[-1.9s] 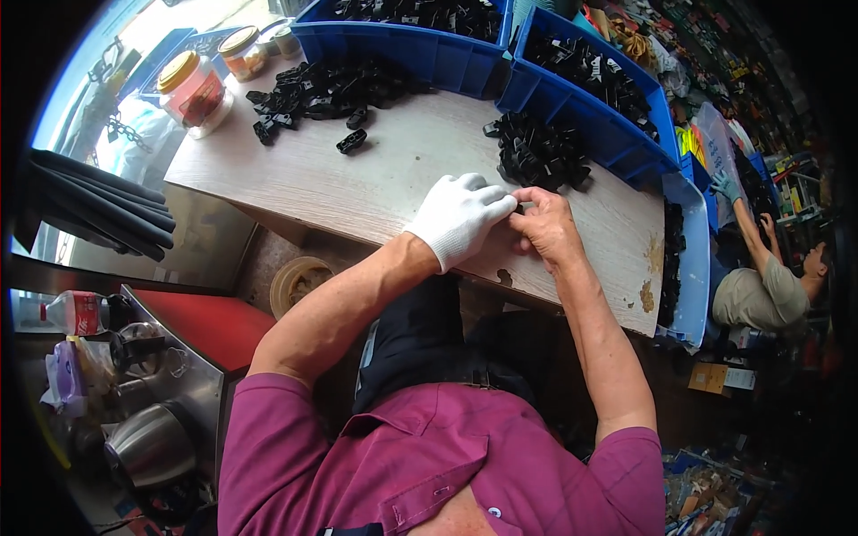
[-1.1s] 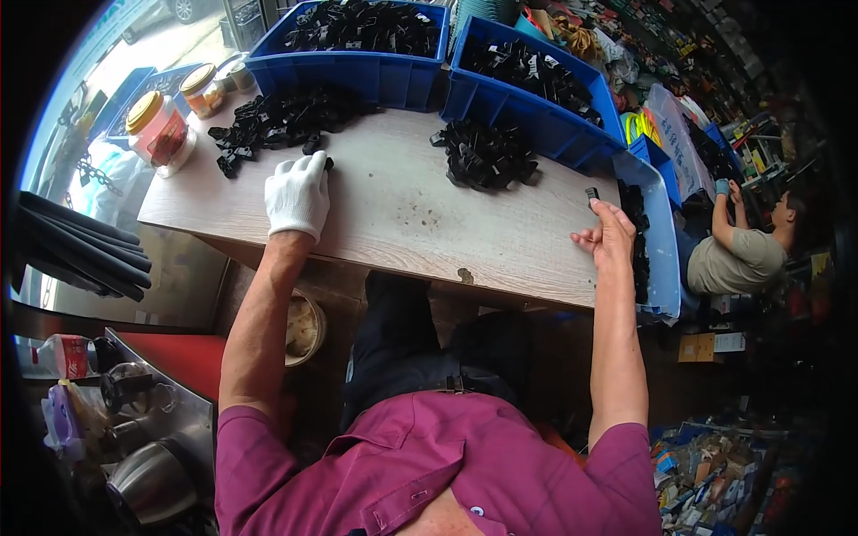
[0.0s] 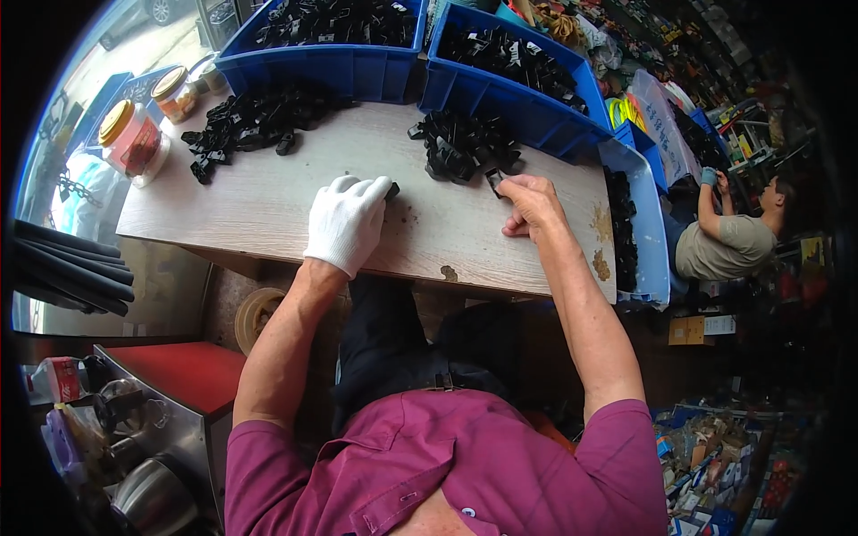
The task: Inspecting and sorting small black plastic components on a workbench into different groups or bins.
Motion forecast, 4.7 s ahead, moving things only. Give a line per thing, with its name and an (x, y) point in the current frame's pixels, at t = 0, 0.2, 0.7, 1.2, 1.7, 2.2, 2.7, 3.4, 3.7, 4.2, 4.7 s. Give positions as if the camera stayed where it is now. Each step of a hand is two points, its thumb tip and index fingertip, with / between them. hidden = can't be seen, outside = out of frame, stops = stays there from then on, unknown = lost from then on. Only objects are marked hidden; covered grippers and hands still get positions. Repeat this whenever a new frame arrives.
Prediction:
black plastic insert: (391, 190) (391, 192) (444, 197) hidden hidden hidden hidden hidden hidden hidden hidden
black plastic clip housing: (496, 182) (497, 197) (491, 199) (504, 210) (504, 211) (486, 205) (497, 202) hidden hidden hidden hidden
black plastic insert: (286, 143) (286, 143) (286, 143) (286, 143) (286, 143) (286, 143) (306, 137) (375, 180) (393, 181) (392, 180) (431, 202)
black plastic clip housing: hidden hidden hidden hidden hidden hidden hidden (510, 163) (510, 163) (504, 177) (500, 182)
left hand: (379, 197)/(383, 187) (378, 199)/(385, 182) (430, 207)/(439, 185) (479, 217)/(494, 205) (479, 223)/(496, 208) (389, 162)/(385, 140) (304, 141)/(296, 140) (363, 191)/(369, 175) (379, 191)/(386, 177) (379, 191)/(386, 175) (418, 210)/(425, 190)
right hand: (498, 183)/(498, 186) (504, 189)/(505, 188) (491, 214)/(495, 200) (485, 220)/(486, 209) (493, 222)/(489, 208) (483, 217)/(490, 208) (491, 210)/(500, 203) (584, 192)/(592, 184) (517, 172)/(524, 149) (510, 176)/(515, 174) (502, 195)/(510, 186)

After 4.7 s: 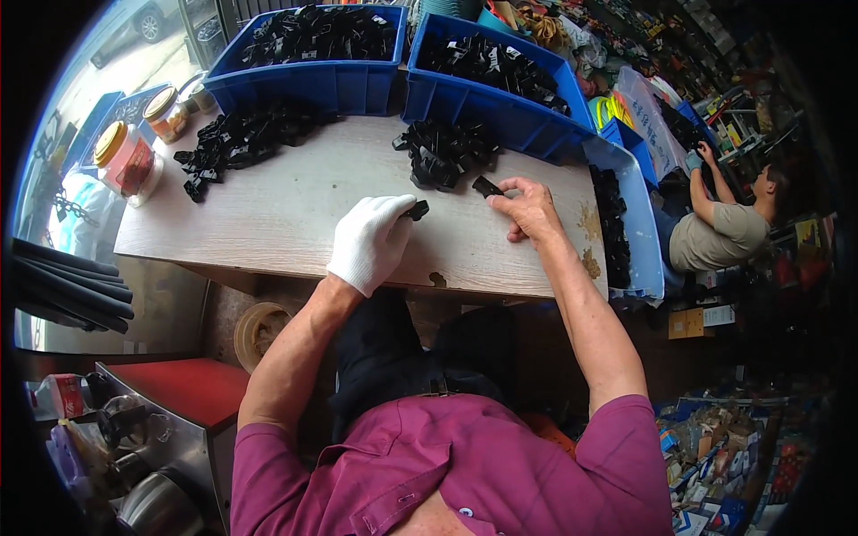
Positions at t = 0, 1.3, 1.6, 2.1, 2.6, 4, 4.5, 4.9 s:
black plastic clip housing: (487, 188) (489, 220) (482, 217) (483, 211) (495, 208) hidden hidden hidden
black plastic insert: hidden hidden hidden (248, 173) (256, 185) (337, 200) (378, 209) (455, 208)
black plastic clip housing: hidden hidden hidden hidden hidden (493, 170) (488, 192) (464, 220)
left hand: (405, 219)/(411, 199) (461, 239)/(474, 219) (372, 196)/(367, 167) (246, 186)/(241, 162) (253, 193)/(251, 181) (329, 211)/(334, 192) (369, 222)/(372, 201) (439, 212)/(451, 195)
right hand: (489, 200)/(497, 190) (481, 230)/(480, 216) (481, 229)/(489, 219) (485, 222)/(493, 216) (498, 217)/(504, 212) (498, 172)/(500, 176) (487, 202)/(497, 195) (469, 231)/(473, 221)

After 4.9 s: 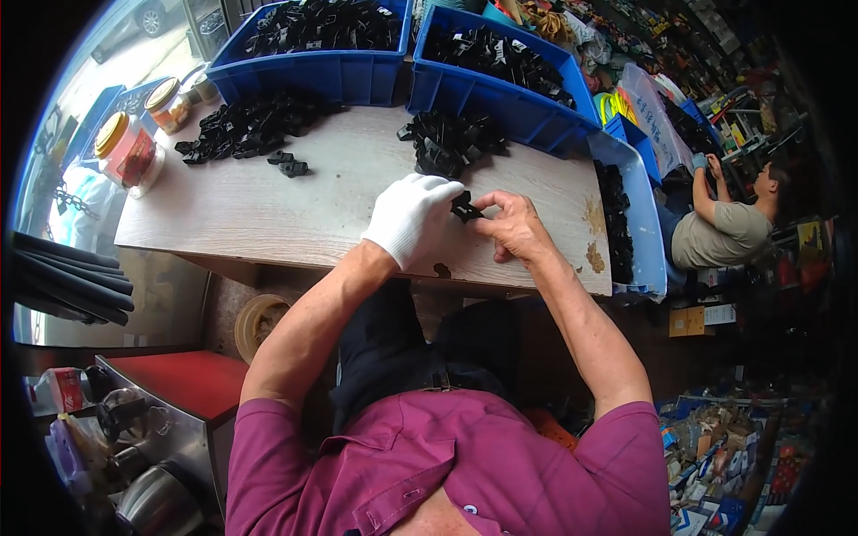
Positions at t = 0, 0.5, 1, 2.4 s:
black plastic clip housing: (468, 212) (496, 213) (475, 210) hidden
black plastic insert: (294, 167) (294, 167) (294, 167) (329, 161)
left hand: (444, 203)/(456, 186) (465, 219)/(485, 209) (418, 193)/(424, 174) (322, 164)/(320, 157)
right hand: (473, 223)/(477, 213) (479, 223)/(479, 210) (479, 220)/(484, 213) (502, 156)/(511, 143)

